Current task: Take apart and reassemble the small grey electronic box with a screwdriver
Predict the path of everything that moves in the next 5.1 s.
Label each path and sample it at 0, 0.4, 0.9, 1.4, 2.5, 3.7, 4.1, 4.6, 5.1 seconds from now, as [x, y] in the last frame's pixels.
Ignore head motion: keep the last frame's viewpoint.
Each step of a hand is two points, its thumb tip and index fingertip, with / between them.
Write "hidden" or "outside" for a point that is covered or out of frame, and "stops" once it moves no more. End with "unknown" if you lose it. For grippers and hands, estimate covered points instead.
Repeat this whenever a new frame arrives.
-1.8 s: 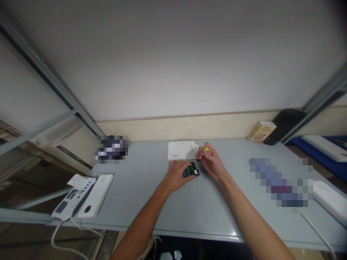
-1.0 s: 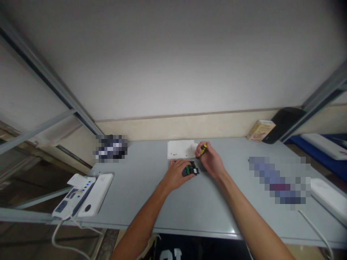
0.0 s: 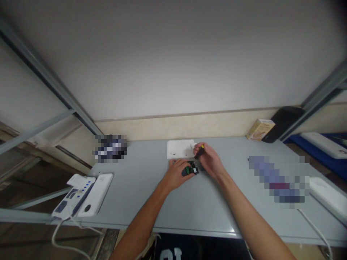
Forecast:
left hand: [194, 175]/[192, 168] [194, 175]/[191, 168] [194, 175]/[191, 168] [194, 175]/[192, 168] [194, 175]/[191, 168] [180, 159]/[183, 158] [178, 159]/[181, 157] [180, 159]/[182, 158] [182, 161]/[183, 160]

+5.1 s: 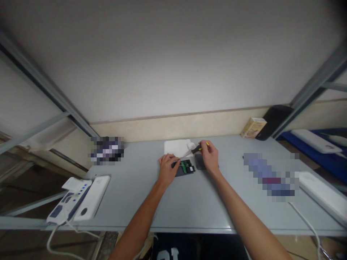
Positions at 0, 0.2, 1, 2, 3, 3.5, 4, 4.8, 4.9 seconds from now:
black and yellow screwdriver: [195, 150] [196, 150] [191, 153] [180, 153] [185, 152] [190, 152] [190, 152] [188, 154] [188, 154]
right hand: [202, 141]/[199, 145] [202, 141]/[198, 143] [193, 146]/[191, 147] [179, 150]/[177, 150] [186, 146]/[185, 148] [195, 145]/[192, 146] [195, 145]/[193, 146] [191, 148]/[189, 149] [191, 148]/[189, 149]

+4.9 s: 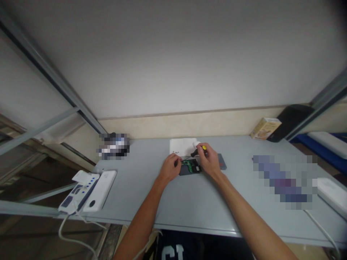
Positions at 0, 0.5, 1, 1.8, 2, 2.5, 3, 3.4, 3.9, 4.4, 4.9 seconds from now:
black and yellow screwdriver: [195, 153] [194, 154] [194, 154] [194, 154] [194, 155] [194, 155] [188, 153] [184, 152] [186, 151] [187, 151] [191, 152]
right hand: [198, 147]/[196, 148] [198, 148]/[196, 149] [198, 149]/[196, 150] [197, 149]/[195, 150] [198, 149]/[196, 150] [197, 149]/[195, 150] [187, 149]/[185, 148] [184, 147]/[178, 146] [181, 146]/[185, 145] [184, 144]/[184, 145] [189, 145]/[187, 145]

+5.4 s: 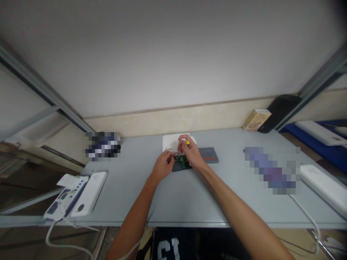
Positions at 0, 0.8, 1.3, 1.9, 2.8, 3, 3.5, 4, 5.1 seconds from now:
black and yellow screwdriver: [183, 148] [182, 148] [184, 147] [181, 146] [210, 156] [207, 160] [202, 167] [196, 156] [187, 144]
grey metal box cover: [207, 155] [207, 155] [207, 155] [207, 155] [203, 155] [198, 159] [192, 163] [188, 165] [184, 157]
left hand: [172, 157]/[176, 157] [172, 157]/[176, 158] [173, 156]/[176, 158] [172, 156]/[176, 158] [180, 173]/[180, 155] [181, 172]/[180, 155] [182, 175]/[181, 155] [184, 176]/[183, 157] [172, 152]/[175, 159]
right hand: [183, 140]/[179, 140] [181, 141]/[182, 141] [184, 139]/[183, 139] [179, 143]/[178, 139] [212, 161]/[202, 152] [207, 165]/[198, 156] [202, 171]/[192, 159] [194, 157]/[191, 154] [192, 141]/[189, 142]

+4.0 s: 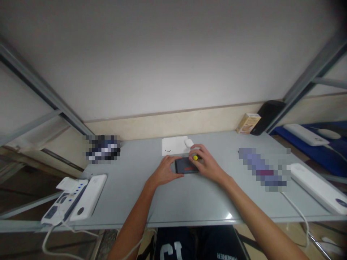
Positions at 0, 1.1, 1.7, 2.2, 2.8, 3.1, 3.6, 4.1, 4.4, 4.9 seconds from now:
black and yellow screwdriver: [194, 157] [185, 146] [190, 147] [190, 147] [194, 148] [202, 144] [207, 142] [202, 142] [196, 139] [198, 139]
box base with green circuit board: [183, 166] [182, 161] [182, 161] [182, 161] [182, 161] [186, 160] stops
grey metal box cover: [187, 165] [182, 158] [182, 158] [182, 158] [182, 158] [186, 157] stops
left hand: [183, 176]/[181, 158] [171, 153]/[174, 161] [173, 154]/[173, 152] [171, 154]/[173, 155] [174, 157]/[177, 155] [184, 157]/[186, 157] [189, 159]/[191, 153] [189, 159]/[191, 154] [189, 160]/[191, 157] [189, 160]/[191, 158]
right hand: [192, 158]/[190, 155] [190, 142]/[187, 144] [197, 142]/[192, 144] [198, 142]/[193, 145] [201, 141]/[197, 144] [206, 136]/[203, 140] [209, 133]/[207, 139] [202, 136]/[200, 139] [194, 136]/[189, 127] [207, 129]/[199, 131]

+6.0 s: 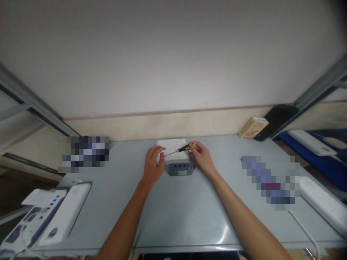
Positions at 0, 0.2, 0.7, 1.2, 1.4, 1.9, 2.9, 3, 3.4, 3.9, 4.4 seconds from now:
black and yellow screwdriver: [183, 149] [186, 148] [186, 148] [186, 147] [185, 147] [185, 147] [192, 151] [192, 151] [192, 151] [187, 154] [177, 158]
left hand: [163, 154]/[166, 149] [167, 156]/[168, 151] [168, 156]/[169, 155] [168, 155]/[168, 156] [168, 156]/[169, 157] [167, 155]/[169, 157] [170, 166]/[176, 160] [170, 168]/[177, 161] [171, 169]/[177, 161] stops
right hand: [190, 143]/[188, 144] [193, 142]/[190, 143] [194, 141]/[192, 142] [194, 141]/[192, 142] [193, 141]/[191, 142] [193, 143]/[192, 141] [198, 146]/[196, 142] [197, 147]/[196, 143] [197, 148]/[195, 143] [190, 154]/[185, 143] [173, 162]/[175, 153]

